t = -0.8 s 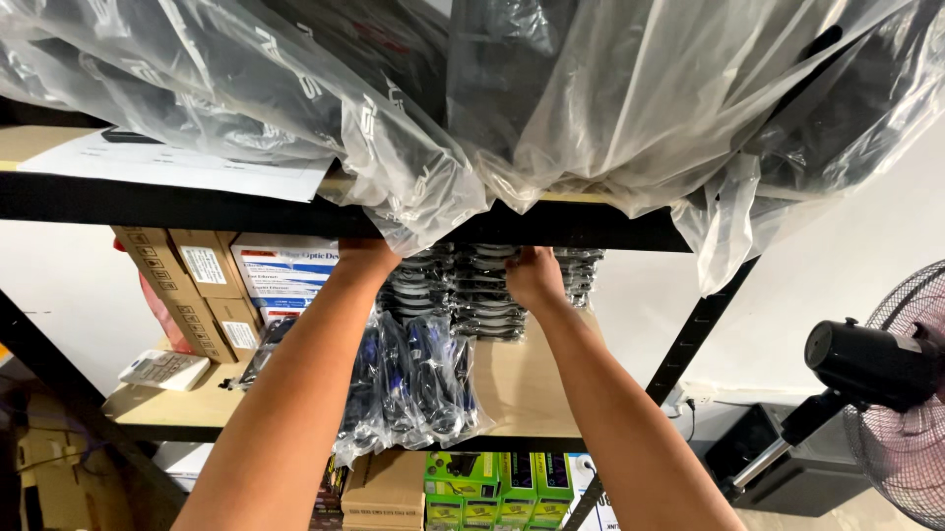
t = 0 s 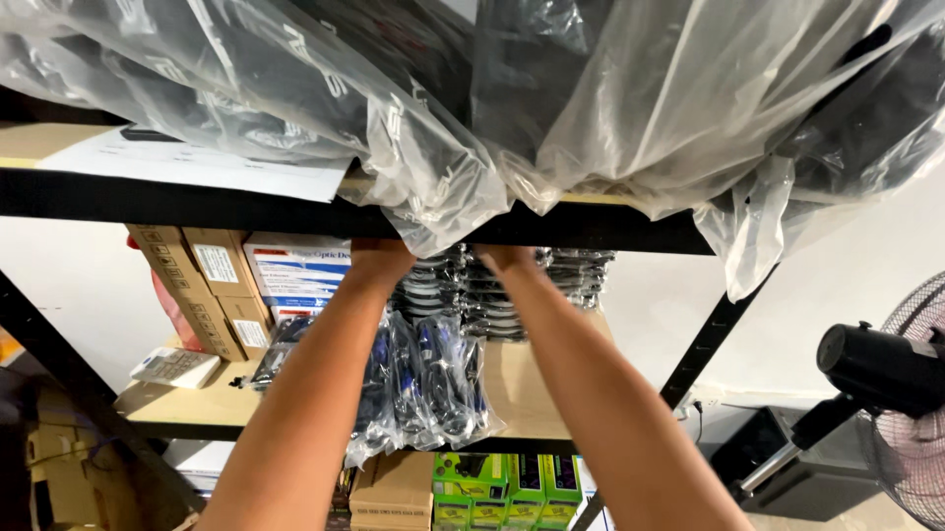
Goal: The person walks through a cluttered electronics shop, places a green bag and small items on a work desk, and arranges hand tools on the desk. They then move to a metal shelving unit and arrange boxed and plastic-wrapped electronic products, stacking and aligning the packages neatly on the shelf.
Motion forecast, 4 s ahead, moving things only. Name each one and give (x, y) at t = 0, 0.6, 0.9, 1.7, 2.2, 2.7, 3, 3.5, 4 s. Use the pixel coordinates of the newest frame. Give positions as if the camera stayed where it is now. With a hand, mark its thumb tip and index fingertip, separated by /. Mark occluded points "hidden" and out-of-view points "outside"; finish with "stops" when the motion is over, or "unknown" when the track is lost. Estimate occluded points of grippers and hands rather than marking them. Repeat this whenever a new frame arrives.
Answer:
left hand: (439, 208)/(418, 163) (419, 226)/(416, 196) (411, 192)/(405, 160) (397, 181)/(385, 143) (441, 275)/(410, 232) (464, 375)/(433, 335) (472, 379)/(450, 337) (469, 435)/(458, 377) (446, 503)/(415, 455)
right hand: (460, 217)/(471, 199) (437, 244)/(438, 222) (511, 267)/(526, 251) (485, 319)/(540, 292) (498, 341)/(540, 293) (477, 373)/(480, 353) (484, 380)/(490, 352) (476, 441)/(459, 408) (463, 513)/(429, 472)

